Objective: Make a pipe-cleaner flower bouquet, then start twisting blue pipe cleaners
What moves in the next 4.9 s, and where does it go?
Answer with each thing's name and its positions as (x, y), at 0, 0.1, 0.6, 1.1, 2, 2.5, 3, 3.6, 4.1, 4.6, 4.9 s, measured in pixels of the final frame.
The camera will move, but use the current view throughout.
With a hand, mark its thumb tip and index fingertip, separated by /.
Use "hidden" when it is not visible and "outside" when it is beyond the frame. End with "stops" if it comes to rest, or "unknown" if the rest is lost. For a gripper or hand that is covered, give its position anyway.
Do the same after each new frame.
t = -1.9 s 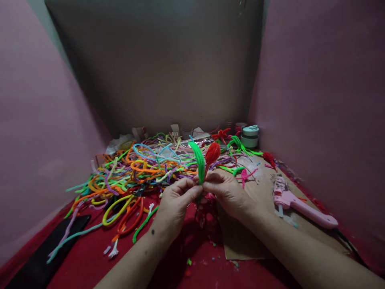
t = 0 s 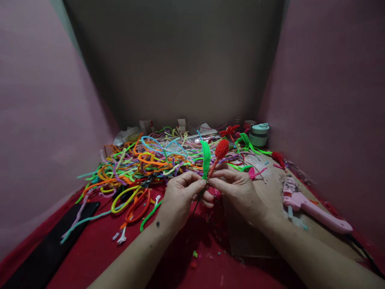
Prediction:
red pipe-cleaner tulip with green leaf: (211, 165) (212, 165) (212, 165) (214, 164) (215, 165) (215, 165) (217, 162) (222, 165) (223, 163) (224, 163) (230, 170)
left hand: (208, 181)/(206, 186) (208, 181)/(206, 185) (209, 185)/(203, 187) (209, 185)/(210, 184) (207, 183)/(202, 184) (205, 186)/(208, 188) (206, 182)/(205, 185) (212, 188)/(207, 193) (213, 188)/(211, 193) (209, 187)/(209, 197) (215, 197)/(212, 205)
right hand: (210, 180)/(207, 181) (210, 181)/(208, 180) (209, 182)/(209, 182) (210, 180)/(210, 182) (208, 182)/(209, 186) (209, 180)/(208, 183) (210, 182)/(204, 173) (213, 186)/(207, 179) (217, 182)/(209, 182) (215, 179)/(205, 179) (219, 196)/(210, 188)

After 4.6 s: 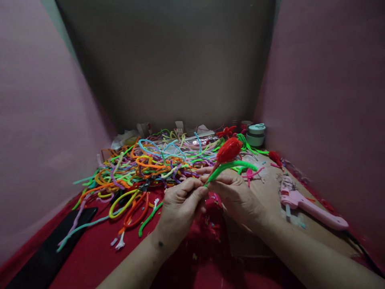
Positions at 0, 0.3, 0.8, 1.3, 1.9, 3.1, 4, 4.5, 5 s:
red pipe-cleaner tulip with green leaf: (220, 165) (227, 171) (224, 167) (220, 163) (220, 168) (222, 166) (217, 162) stops
left hand: (206, 189)/(207, 198) (212, 199)/(209, 206) (209, 191)/(213, 192) (207, 187)/(208, 195) (211, 197)/(209, 206) (211, 193)/(212, 203) (208, 185)/(207, 194) (208, 190)/(209, 198) (206, 188)/(207, 199)
right hand: (212, 181)/(203, 181) (215, 197)/(207, 190) (212, 184)/(206, 181) (210, 187)/(204, 177) (214, 194)/(206, 190) (210, 190)/(208, 182) (208, 186)/(205, 176) (209, 187)/(204, 184) (205, 182)/(203, 179)

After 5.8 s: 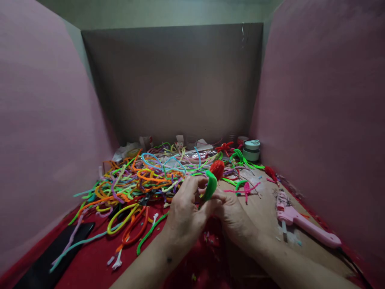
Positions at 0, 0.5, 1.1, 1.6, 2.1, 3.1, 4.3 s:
red pipe-cleaner tulip with green leaf: (212, 181) (209, 187) (211, 192) (208, 189) (214, 179) (213, 178) (215, 175)
left hand: (213, 196)/(209, 187) (207, 188)/(199, 191) (209, 196)/(212, 198) (205, 192)/(203, 191) (209, 201)/(210, 200) (209, 202)/(208, 208) (208, 198)/(207, 206)
right hand: (205, 202)/(200, 196) (204, 204)/(200, 204) (203, 207)/(200, 205) (205, 202)/(205, 202) (210, 194)/(211, 194) (209, 202)/(210, 200) (210, 199)/(210, 198)

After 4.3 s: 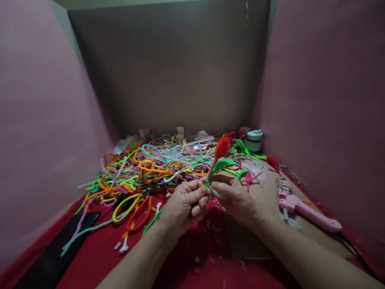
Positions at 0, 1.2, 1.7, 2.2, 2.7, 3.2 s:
left hand: (209, 187)/(209, 194) (210, 188)/(209, 195) (211, 195)/(211, 194) (206, 188)/(209, 194) stops
right hand: (211, 187)/(212, 186) (211, 186)/(210, 186) (212, 184)/(209, 180) (208, 186)/(202, 178) (210, 186)/(207, 188) (210, 187)/(206, 185)

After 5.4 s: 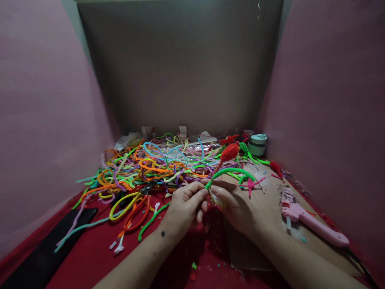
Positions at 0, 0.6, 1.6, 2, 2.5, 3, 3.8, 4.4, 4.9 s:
red pipe-cleaner tulip with green leaf: (219, 171) (220, 168) (206, 181) (203, 184) (201, 189) (218, 172) (221, 173) (220, 169) (223, 168)
left hand: (210, 190)/(210, 200) (209, 191)/(211, 199) (210, 197)/(207, 193) (207, 193)/(205, 193) (200, 197)/(200, 192) (191, 177)/(191, 169) (206, 194)/(208, 201) (210, 190)/(206, 198) (212, 194)/(214, 195)

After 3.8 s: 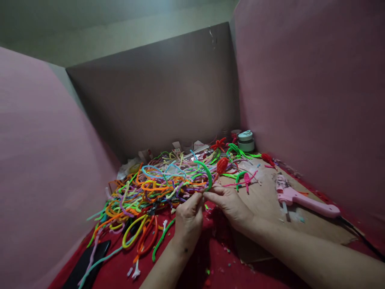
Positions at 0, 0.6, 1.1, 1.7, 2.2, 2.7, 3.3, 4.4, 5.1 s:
left hand: (204, 200)/(208, 206) (206, 196)/(204, 204) (208, 198)/(211, 199) (206, 200)/(209, 206) (207, 197)/(209, 196) (207, 199)/(210, 198) (207, 204)/(211, 205) (203, 196)/(206, 204) (208, 202)/(209, 202)
right hand: (204, 194)/(199, 192) (205, 195)/(199, 194) (207, 196)/(203, 192) (206, 196)/(203, 194) (206, 196)/(199, 202) (207, 196)/(207, 203) (208, 195)/(206, 199) (206, 195)/(207, 205) (207, 193)/(204, 196)

